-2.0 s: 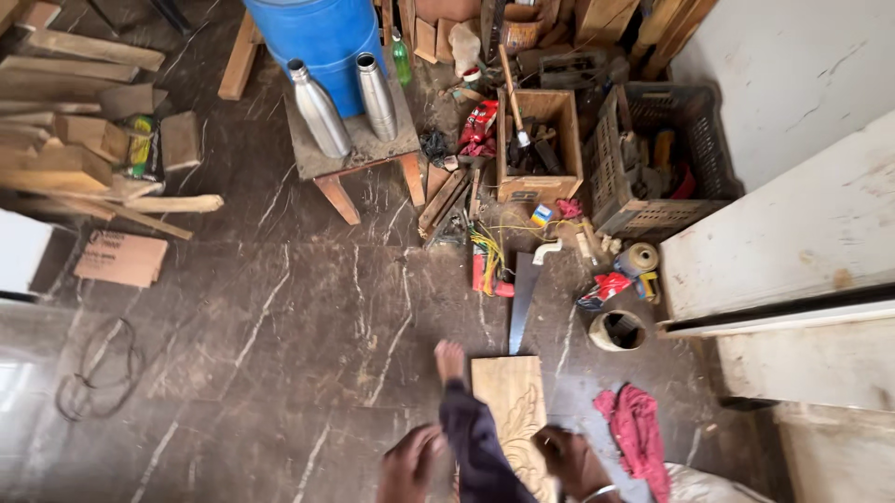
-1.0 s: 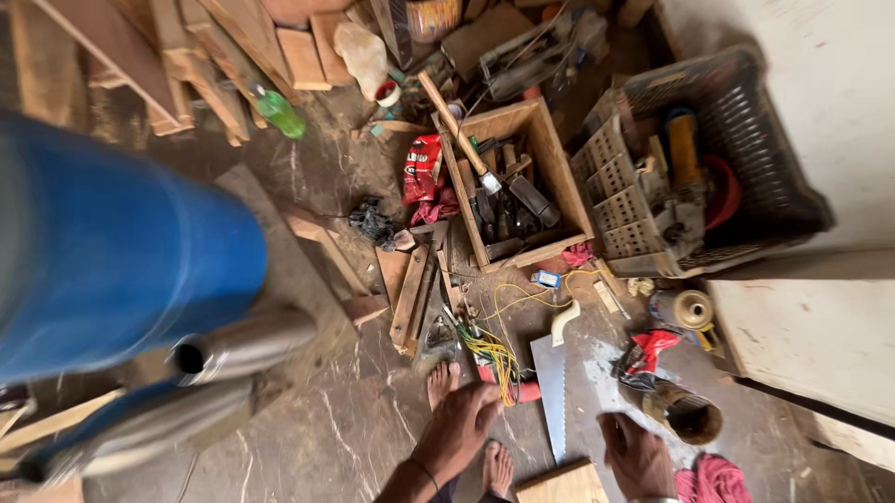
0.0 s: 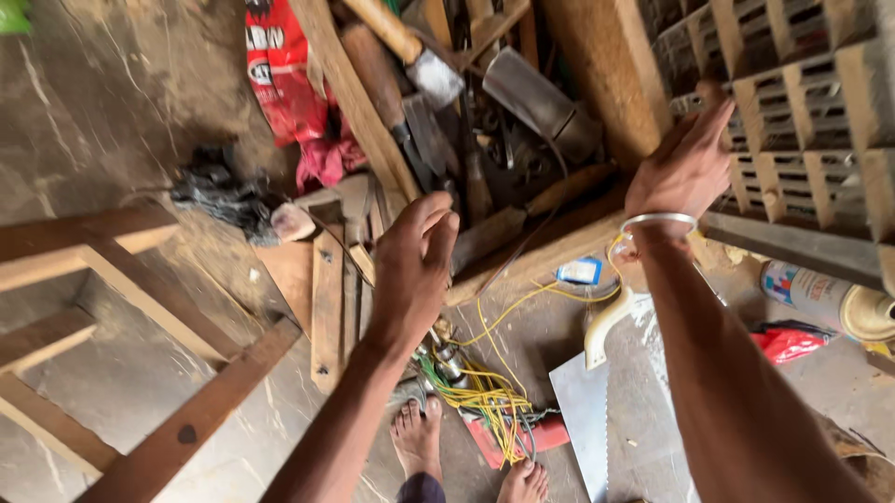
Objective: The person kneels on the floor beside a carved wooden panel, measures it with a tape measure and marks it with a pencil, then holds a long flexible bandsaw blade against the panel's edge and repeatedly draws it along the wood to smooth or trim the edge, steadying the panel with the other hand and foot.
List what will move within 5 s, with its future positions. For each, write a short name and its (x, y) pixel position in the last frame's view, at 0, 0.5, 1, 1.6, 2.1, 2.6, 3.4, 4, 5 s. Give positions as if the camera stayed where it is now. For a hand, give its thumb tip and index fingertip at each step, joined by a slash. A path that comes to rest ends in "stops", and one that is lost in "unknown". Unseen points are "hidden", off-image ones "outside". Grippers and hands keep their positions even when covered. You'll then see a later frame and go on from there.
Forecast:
blue and white tape measure: hidden hidden hidden hidden hidden hidden (471, 179) outside hidden
long chisel with thick wooden handle: (387, 109) (387, 109) (387, 109) (387, 109) (440, 101) (530, 84) (530, 84) hidden hidden
left hand: (450, 215)/(443, 193) (506, 214)/(465, 206) (579, 194)/(545, 171) (479, 155)/(421, 145) (500, 139)/(479, 140) (473, 182)/(473, 189) (457, 182)/(445, 148) outside outside
right hand: (692, 113)/(708, 85) (682, 131)/(697, 107) (701, 137)/(700, 112) (707, 148)/(710, 111) (713, 141)/(715, 104) (714, 142)/(715, 112) (715, 124)/(726, 90) outside outside

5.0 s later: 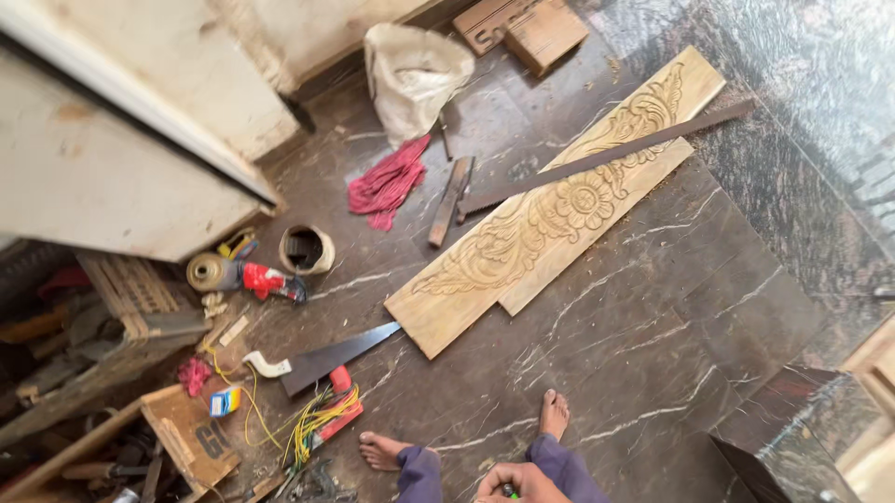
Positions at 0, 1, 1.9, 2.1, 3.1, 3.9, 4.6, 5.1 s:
blue and white tape measure: hidden (661, 322) (762, 8) outside outside (680, 87) (680, 123) (684, 123)
green marking pencil: (512, 495) (723, 321) hidden hidden hidden hidden hidden hidden
left hand: (477, 482)/(463, 470) (662, 333)/(649, 319) (739, 32)/(737, 38) outside/(719, 3) outside (675, 65)/(673, 67) (648, 103)/(636, 99) (651, 102)/(654, 98)
right hand: (482, 495)/(481, 492) (696, 304)/(688, 303) outside outside outside (681, 95)/(677, 105) (689, 127)/(692, 136) (693, 136)/(691, 143)

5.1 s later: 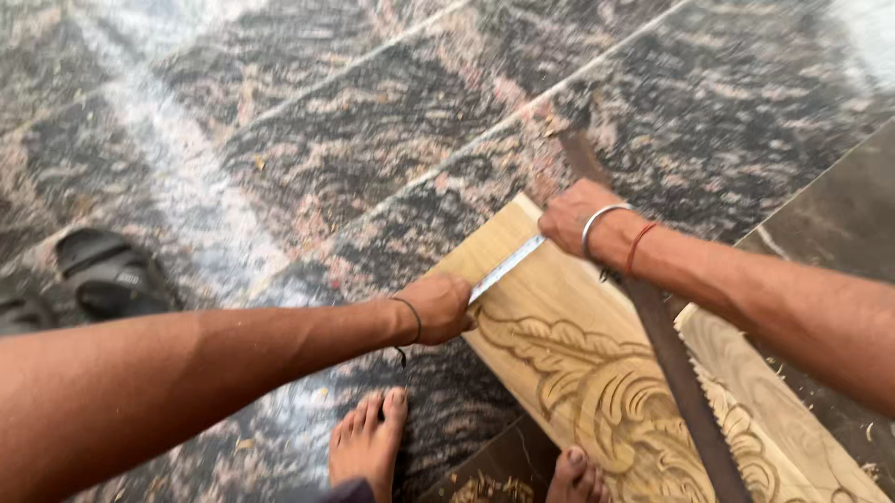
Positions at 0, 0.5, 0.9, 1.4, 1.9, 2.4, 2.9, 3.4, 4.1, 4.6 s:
blue and white tape measure: (529, 249) (512, 253) (521, 248) (577, 238) (510, 269) (507, 272) (510, 268) (511, 269) (513, 269) (574, 244)
green marking pencil: hidden hidden hidden (543, 194) (527, 232) (527, 235) (528, 233) (528, 233) (530, 227) (566, 218)
left hand: (480, 325)/(460, 308) (535, 332)/(510, 273) (550, 317)/(529, 266) (576, 317)/(546, 260) (577, 317)/(548, 261) (575, 318)/(546, 260) (578, 316)/(548, 260) (578, 317)/(549, 259) (579, 320)/(551, 262) (582, 320)/(554, 264)
right hand: (557, 228)/(569, 231) (535, 226)/(549, 232) (533, 238)/(550, 218) (534, 203)/(522, 194) (523, 233)/(523, 236) (519, 242)/(522, 239) (518, 241)/(521, 238) (519, 240)/(524, 239) (527, 226)/(524, 228) (568, 254)/(564, 230)

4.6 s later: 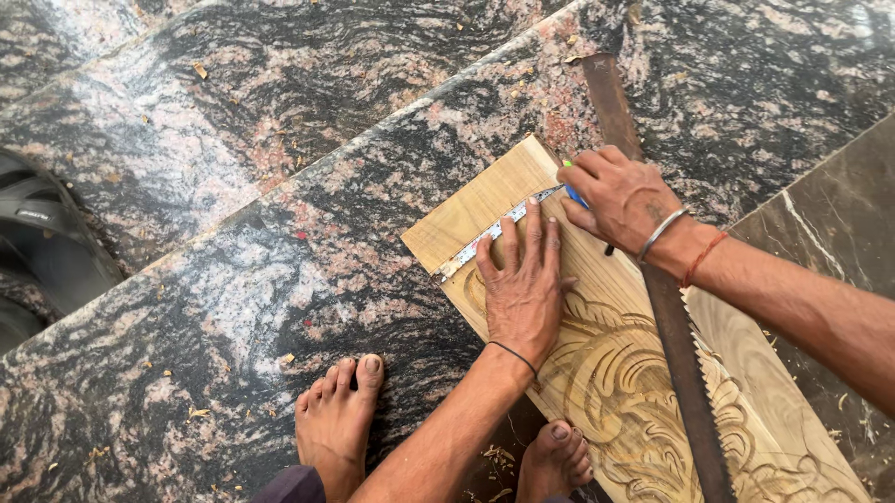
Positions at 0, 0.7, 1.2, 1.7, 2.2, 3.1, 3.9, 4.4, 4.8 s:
blue and white tape measure: (573, 196) (755, 413) outside outside outside outside outside outside outside
green marking pencil: (568, 163) hidden hidden outside outside outside outside outside outside
left hand: (574, 281)/(549, 218) (709, 390)/(707, 351) outside outside outside outside outside outside outside
right hand: (566, 206)/(564, 177) (747, 369)/(726, 376) outside outside outside outside outside outside outside

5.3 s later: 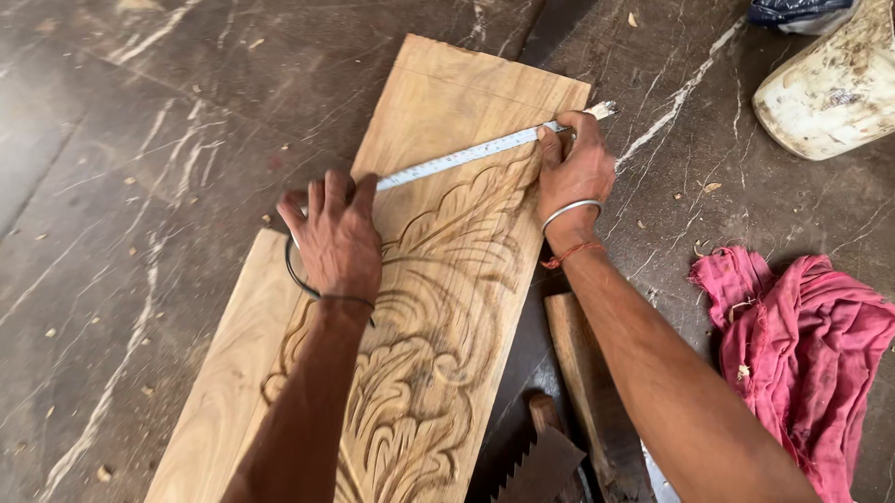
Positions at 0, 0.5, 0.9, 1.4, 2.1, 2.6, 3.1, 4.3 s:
blue and white tape measure: (329, 203) (364, 95) (369, 103) (376, 91) (394, 88) (392, 86) stops
green marking pencil: (609, 203) (589, 160) (651, 147) (627, 141) (594, 113) (567, 90) (518, 94) (519, 98)
left hand: (360, 199)/(372, 176) (420, 74)/(420, 58) (421, 106)/(427, 87) (425, 102)/(432, 83) (425, 87)/(423, 65) (422, 79)/(422, 57) (421, 74)/(419, 50) (422, 68)/(419, 41)
right hand: (543, 127)/(564, 118) (553, 144)/(570, 133) (625, 124)/(632, 121) (598, 117)/(605, 123) (629, 110)/(633, 116) (588, 59)/(578, 62) (510, 93)/(508, 90) (509, 93)/(505, 97)

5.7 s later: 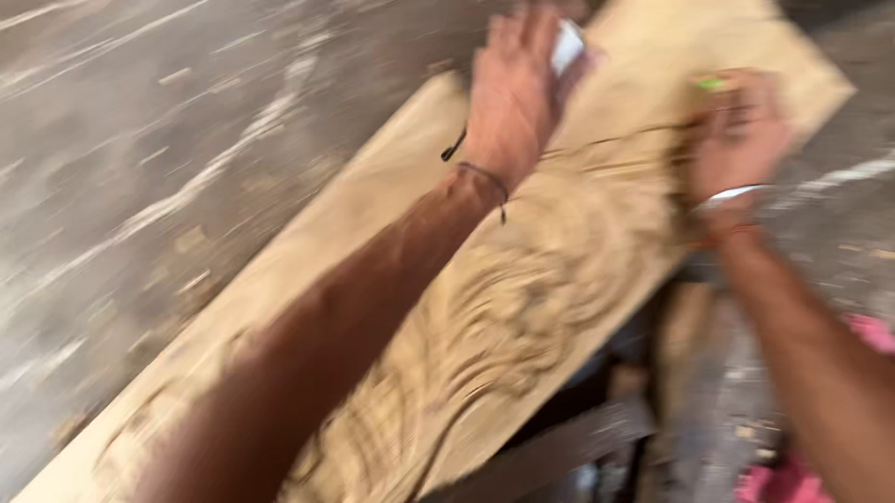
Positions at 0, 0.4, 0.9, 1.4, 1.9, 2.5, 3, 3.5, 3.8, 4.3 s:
blue and white tape measure: (565, 47) outside outside outside (502, 493) hidden hidden hidden hidden hidden
long rusty bandsaw blade: (552, 454) (552, 454) (552, 454) (552, 454) (552, 454) (170, 484) outside outside outside outside
left hand: (599, 57)/(563, 5) (133, 361)/(151, 354) (190, 485)/(253, 446) unknown
right hand: (729, 75)/(710, 80) (698, 55)/(675, 54) outside outside (505, 497)/(477, 462) (356, 415)/(385, 381) (318, 474)/(316, 431) (414, 440)/(405, 364) (410, 447)/(412, 370) (384, 463)/(417, 425)

